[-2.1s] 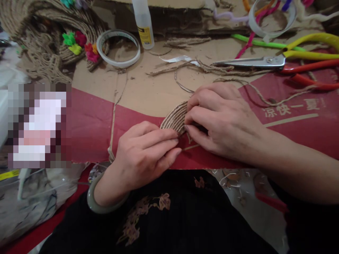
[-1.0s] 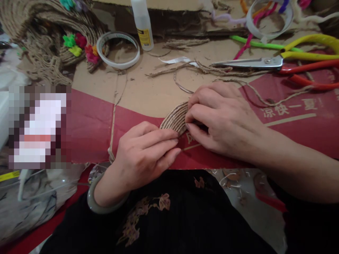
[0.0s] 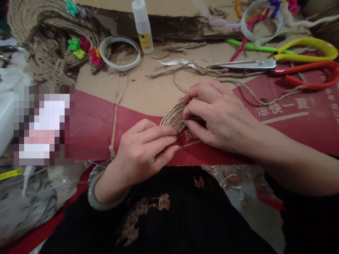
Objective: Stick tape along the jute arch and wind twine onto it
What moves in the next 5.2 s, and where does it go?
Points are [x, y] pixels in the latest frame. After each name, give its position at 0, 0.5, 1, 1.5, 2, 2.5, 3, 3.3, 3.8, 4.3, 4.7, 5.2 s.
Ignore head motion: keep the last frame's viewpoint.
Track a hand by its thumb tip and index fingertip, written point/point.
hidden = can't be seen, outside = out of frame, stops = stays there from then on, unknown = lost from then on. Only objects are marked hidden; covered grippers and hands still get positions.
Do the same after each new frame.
crescent-shaped jute arch: [174, 118] [175, 118] [176, 121] [179, 133] [179, 122] [182, 120] [184, 119] [183, 119] [182, 120] [183, 119] [184, 117] [185, 117]
left hand: [177, 144]/[177, 142] [177, 144]/[178, 143] [181, 149]/[180, 148] [181, 142]/[182, 143] [187, 145]/[187, 144] [186, 145]/[186, 144] [187, 146]/[186, 145] [187, 147]/[186, 145] [188, 147]/[185, 145] [188, 143]/[185, 145] [188, 145]/[187, 143] [189, 144]/[187, 142]
right hand: [186, 116]/[185, 119] [188, 115]/[183, 121] [188, 118]/[182, 119] [186, 126]/[182, 129] [187, 126]/[183, 129] [195, 120]/[192, 124] [195, 121]/[198, 123] [194, 119]/[198, 123] [194, 120]/[196, 124] [195, 119]/[196, 124] [196, 119]/[196, 124] [200, 118]/[200, 122]

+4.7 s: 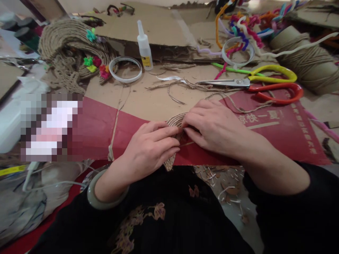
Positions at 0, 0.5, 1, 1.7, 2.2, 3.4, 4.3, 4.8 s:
crescent-shaped jute arch: [176, 123] [177, 122] [177, 122] [177, 123] [177, 122] [178, 153] [183, 157] [184, 159]
left hand: [178, 147]/[178, 145] [179, 146]/[178, 144] [180, 146]/[179, 143] [179, 145]/[179, 144] [179, 145]/[179, 144] [179, 145]/[181, 145] [180, 151]/[185, 147] [181, 149]/[184, 148]
right hand: [186, 125]/[187, 129] [189, 123]/[191, 128] [189, 123]/[192, 127] [190, 123]/[192, 127] [192, 122]/[193, 126] [184, 132]/[184, 134] [182, 133]/[184, 136] [189, 128]/[190, 132]

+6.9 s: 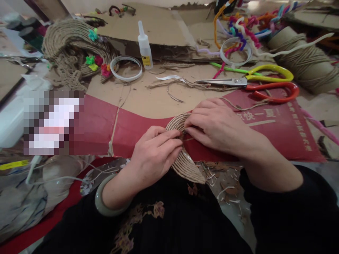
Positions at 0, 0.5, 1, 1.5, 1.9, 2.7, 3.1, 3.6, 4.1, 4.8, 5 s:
crescent-shaped jute arch: [182, 155] [178, 152] [178, 151] [180, 150] [180, 150] [180, 150] [180, 149] [179, 148] [179, 145] [172, 142] [172, 140]
left hand: [180, 145]/[182, 142] [176, 141]/[182, 138] [178, 143]/[183, 140] [179, 140]/[182, 138] [179, 140]/[181, 139] [179, 140]/[184, 136] [179, 140]/[184, 136] [180, 139]/[184, 137] [180, 138]/[184, 133] [180, 135]/[183, 102] [194, 130]/[198, 110]
right hand: [185, 126]/[190, 130] [185, 125]/[189, 130] [182, 126]/[183, 129] [185, 122]/[187, 125] [186, 122]/[188, 126] [188, 119]/[190, 123] [188, 119]/[191, 123] [194, 114]/[190, 113] [191, 113]/[183, 108] [195, 114]/[188, 109] [200, 106]/[188, 105]

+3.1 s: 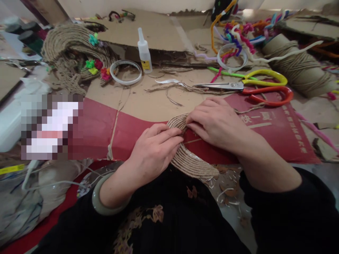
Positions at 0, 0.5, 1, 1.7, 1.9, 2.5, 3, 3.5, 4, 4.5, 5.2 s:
crescent-shaped jute arch: [180, 152] [179, 151] [178, 148] [171, 145] [172, 143] [198, 103] [194, 105] [197, 102] [212, 108] [218, 113] [246, 117]
scissors with red and yellow handles: [241, 86] [241, 86] [241, 86] [241, 86] [241, 86] [241, 86] [241, 86] [238, 90] [297, 101] [259, 125] [253, 127]
left hand: [179, 143]/[183, 139] [180, 142]/[183, 140] [180, 141]/[184, 136] [180, 138]/[182, 105] [194, 134]/[197, 113] [214, 75]/[215, 70] [207, 80]/[204, 76] [201, 73]/[197, 73] [209, 79]/[203, 77] [219, 79]/[210, 79] [227, 81]/[215, 79]
right hand: [188, 122]/[190, 126] [193, 117]/[189, 116] [190, 116]/[182, 111] [194, 117]/[187, 113] [199, 110]/[187, 108] [225, 60]/[217, 63] [196, 73]/[198, 81] [258, 98]/[246, 90] [291, 116]/[287, 94] [257, 152]/[254, 125] [240, 139]/[244, 123]

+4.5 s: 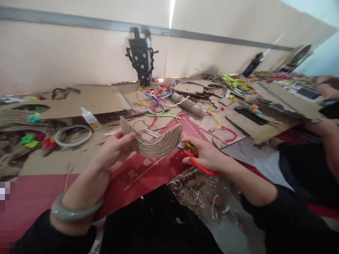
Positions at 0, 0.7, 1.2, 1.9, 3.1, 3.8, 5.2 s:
crescent-shaped jute arch: [153, 148] [163, 147] [163, 147] [164, 146] [136, 152] [133, 141] [130, 131]
scissors with red and yellow handles: [181, 145] [181, 147] [180, 148] [181, 148] [179, 127] stops
left hand: [143, 132]/[143, 130] [145, 134]/[144, 131] [147, 134]/[145, 131] [147, 132]/[142, 131] [136, 130]/[136, 129] [139, 130]/[137, 128] [139, 131]/[137, 128]
right hand: [186, 162]/[181, 145] [178, 156]/[179, 144] [176, 157]/[178, 144] [174, 156]/[176, 146] [125, 120]/[138, 126] [135, 126]/[139, 125] [135, 117]/[142, 121]

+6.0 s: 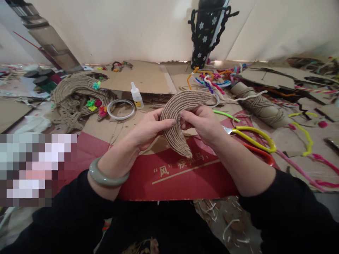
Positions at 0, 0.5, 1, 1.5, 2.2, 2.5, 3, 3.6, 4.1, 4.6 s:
crescent-shaped jute arch: [171, 115] [171, 109] [165, 108] [157, 151] [155, 156] [155, 162] [158, 161] [158, 183] [158, 183] [156, 175]
scissors with red and yellow handles: [230, 131] [230, 131] [230, 131] [224, 131] [244, 138] [247, 160] [267, 178] stops
loose jute twine strand: hidden hidden hidden [201, 140] [201, 140] [201, 140] [176, 134] [175, 140] [185, 168] [182, 162]
left hand: [182, 122]/[178, 116] [178, 116]/[174, 113] [173, 112]/[164, 107] [162, 153]/[159, 134] [156, 159]/[153, 146] [158, 166]/[156, 150] [160, 171]/[161, 159] [162, 163]/[160, 142] [173, 153]/[172, 157] [155, 161]/[157, 154]
right hand: [176, 113]/[182, 120] [172, 112]/[179, 120] [172, 126]/[180, 131] [217, 132]/[212, 130] [248, 146]/[243, 133] [264, 167]/[251, 154] [180, 132]/[174, 131] [183, 134]/[179, 136] [197, 148]/[188, 139] [202, 149]/[201, 155]

